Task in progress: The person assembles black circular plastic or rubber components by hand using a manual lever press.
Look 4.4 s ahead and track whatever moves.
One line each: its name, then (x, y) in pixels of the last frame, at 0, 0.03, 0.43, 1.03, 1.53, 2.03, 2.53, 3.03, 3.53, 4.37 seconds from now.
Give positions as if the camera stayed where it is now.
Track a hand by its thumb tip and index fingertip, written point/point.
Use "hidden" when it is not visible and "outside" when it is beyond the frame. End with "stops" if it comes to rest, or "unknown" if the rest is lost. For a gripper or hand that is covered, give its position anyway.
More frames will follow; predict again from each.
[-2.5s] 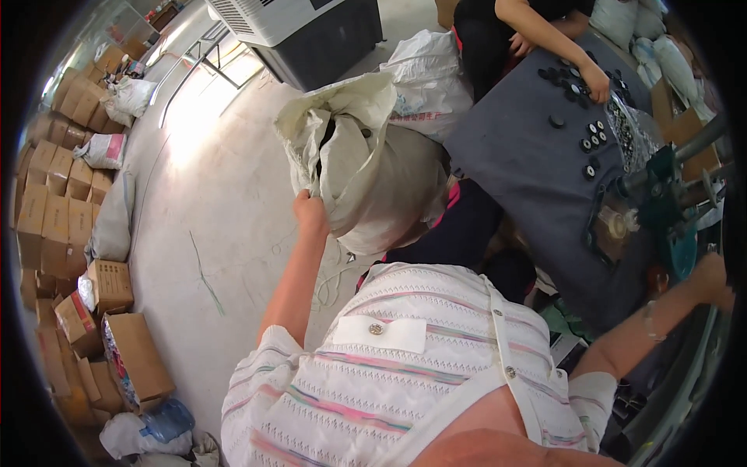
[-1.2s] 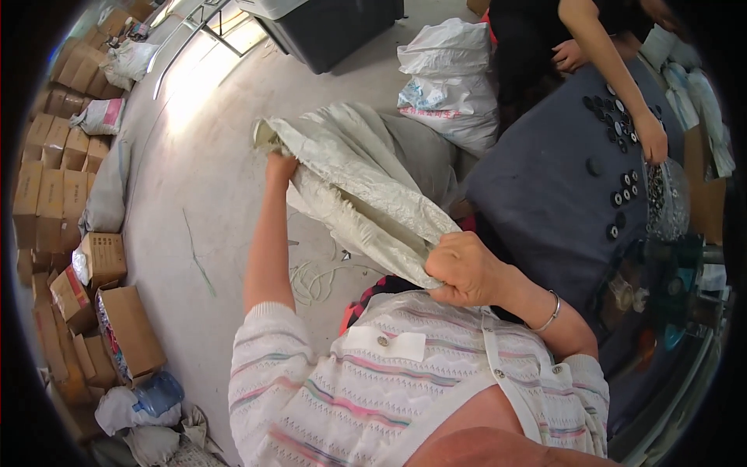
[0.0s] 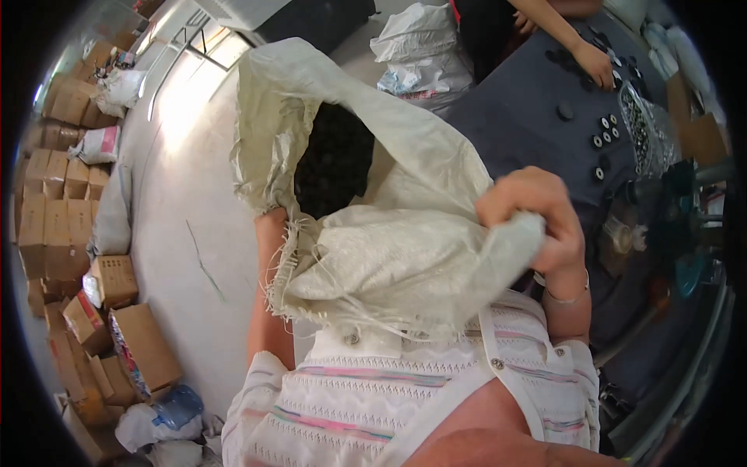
pale woven sack of black parts: (373, 198) (374, 198) (376, 194) (363, 186) (354, 183) (387, 228) (387, 240) (390, 260) (345, 149) (370, 159)
left hand: (285, 219)/(284, 223) (288, 219)/(287, 222) (326, 228)/(327, 231) (337, 214)/(343, 215) (297, 180)/(298, 172) (309, 177)/(311, 170) (313, 181)/(316, 174) (308, 186)/(311, 178) (297, 223)/(299, 214) (344, 182)/(344, 177)
right hand: (508, 262)/(493, 229) (512, 246)/(479, 213) (360, 134)/(389, 89) (360, 179)/(352, 163) (351, 172)/(343, 169) (399, 212)/(391, 215) (370, 214)/(369, 215) (386, 232)/(386, 232) (282, 121)/(277, 99) (381, 217)/(387, 195)

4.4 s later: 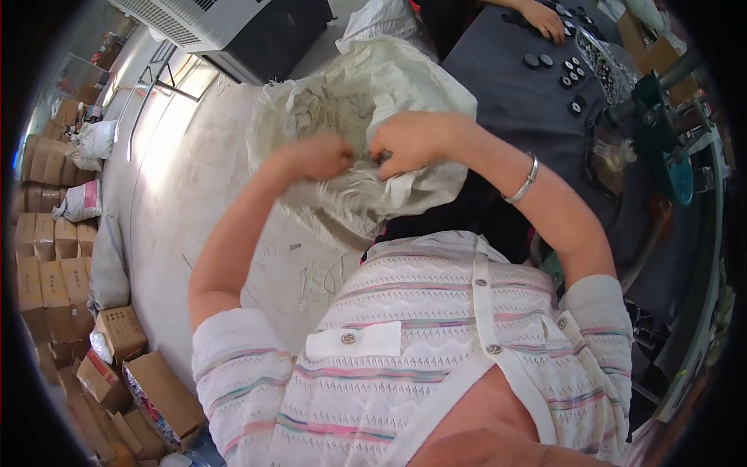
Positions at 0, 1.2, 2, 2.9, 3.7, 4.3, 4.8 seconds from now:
pale woven sack of black parts: (362, 134) (342, 133) (332, 150) (349, 136) (342, 142) (343, 127) (343, 127)
left hand: (340, 163)/(338, 161) (258, 108)/(268, 110) (325, 200)/(322, 200) (356, 42)/(343, 31) (347, 108)/(345, 91) unknown
right hand: (385, 181)/(385, 163) (402, 183)/(398, 179) (357, 140)/(349, 129) (386, 139)/(371, 120) (358, 157)/(363, 145) (519, 205)/(521, 205) (511, 208)/(514, 199)

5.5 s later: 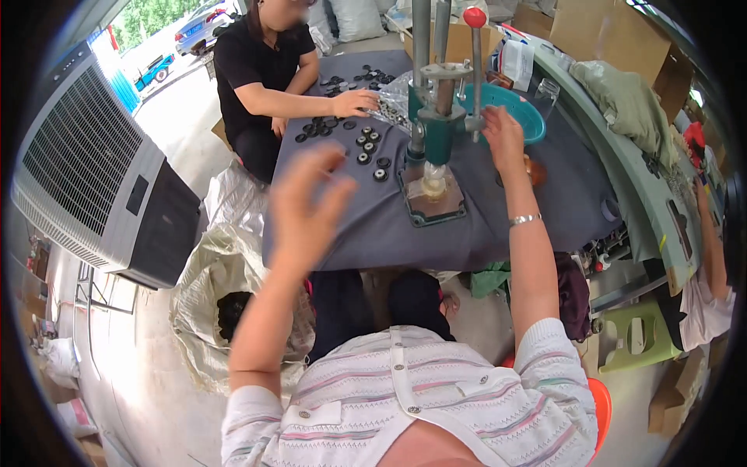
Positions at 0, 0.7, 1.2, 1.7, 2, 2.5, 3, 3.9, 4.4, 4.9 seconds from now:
metal press lever with red knob: (476, 64) (476, 64) (476, 64) (481, 82) (482, 83) (479, 79) (514, 144) (514, 76) (471, 72) (473, 88)
black capped wheel: (334, 165) (334, 165) (334, 165) (327, 167) (415, 188) (430, 193) (426, 190) (326, 208) hidden hidden
black capped wheel: (346, 153) (346, 153) (346, 153) (346, 153) (346, 153) (346, 153) (346, 153) (346, 153) (346, 153) (360, 168)
left hand: (346, 188)/(332, 150) (427, 233)/(410, 187) (353, 186)/(348, 173) (334, 175)/(324, 154) (415, 200)/(406, 156) (441, 203)/(423, 155) (441, 203)/(423, 153) (333, 216)/(323, 197) (322, 193)/(316, 175) (375, 176)/(365, 143)
right hand: (497, 109)/(485, 107) (414, 131)/(418, 136) (482, 131)/(478, 124) outside/(484, 8) outside/(482, 5) outside/(510, 14) (582, 157)/(560, 169) (530, 11)/(522, 12) (502, 4)/(501, 15) (497, 4)/(495, 10)

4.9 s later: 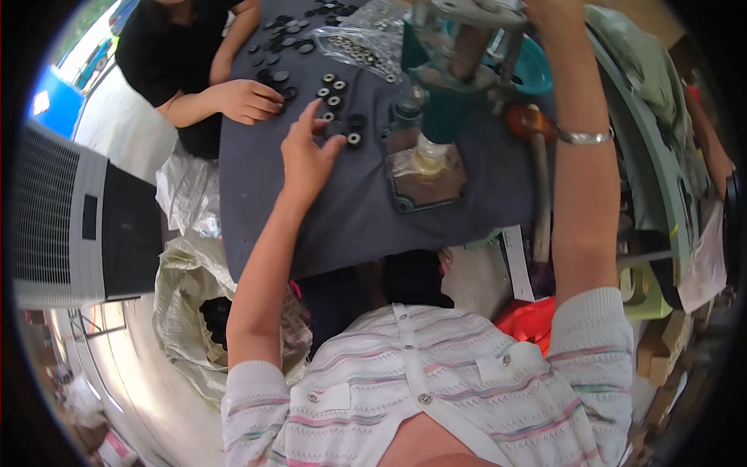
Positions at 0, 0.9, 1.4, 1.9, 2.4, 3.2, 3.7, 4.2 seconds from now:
metal press lever with red knob: (514, 41) (564, 120) (551, 111) (510, 10) (525, 31) (521, 39) (504, 42) (507, 48)
black capped wheel: (320, 140) (412, 159) (409, 160) hidden hidden hidden hidden hidden
left hand: (340, 143)/(321, 103) (429, 173)/(403, 110) (427, 163)/(405, 111) (210, 296)/(197, 285) (278, 105)/(275, 91) (316, 100)/(315, 99) (311, 167)/(309, 150) (314, 169)/(317, 150)
right hand: outside (659, 166)/(640, 171) (653, 129)/(624, 125) outside outside outside outside outside

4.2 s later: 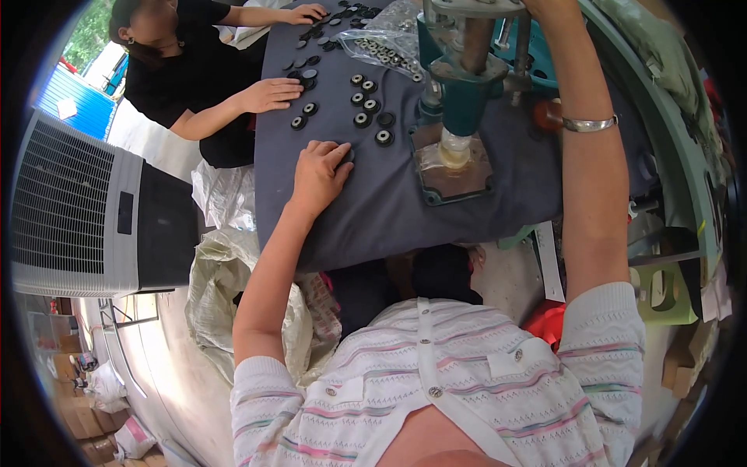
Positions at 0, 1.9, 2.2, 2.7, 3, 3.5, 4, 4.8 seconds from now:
metal press lever with red knob: (523, 41) (515, 42) (552, 50) (546, 146) (573, 109) (559, 170) (542, 24) (527, 30)
black round cap: (347, 155) (436, 151) (439, 152) (436, 150) (440, 150) (445, 152) (371, 154) hidden
black wheel with metal bearing: (383, 137) (437, 157) (439, 156) (436, 155) (439, 156) (444, 157) (370, 161) hidden
left hand: (346, 165)/(349, 147) (445, 160)/(440, 116) (453, 162)/(442, 115) (451, 168)/(436, 112) (455, 168)/(438, 110) (459, 167)/(441, 107) (379, 167)/(361, 139) (353, 133)/(350, 116)
right hand: outside outside outside (580, 256)/(576, 242) (667, 163)/(642, 139) (587, 245)/(582, 236) unknown

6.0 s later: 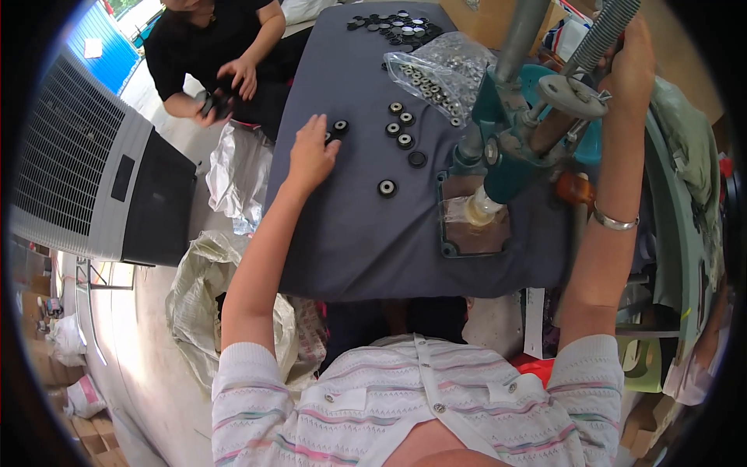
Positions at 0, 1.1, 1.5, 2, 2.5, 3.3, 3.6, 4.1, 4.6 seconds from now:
black wheel with metal bearing: (327, 138) (356, 160) stops
black wheel with metal bearing: (340, 126) (360, 127) (355, 126) (367, 134) stops
black round cap: hidden hidden hidden hidden hidden hidden (332, 90) (301, 142) (323, 164)
left hand: (334, 143)/(322, 117) (353, 138)/(361, 125) (335, 128)/(341, 117) (349, 138)/(359, 117) (318, 118)/(321, 109) (344, 101)/(340, 94) (332, 97)/(334, 79) (308, 149)/(305, 134) (321, 172)/(320, 156)
right hand: (631, 10)/(616, 3) (639, 19)/outside (636, 15)/outside (635, 8)/outside (637, 15)/(621, 29) (640, 14)/outside stops

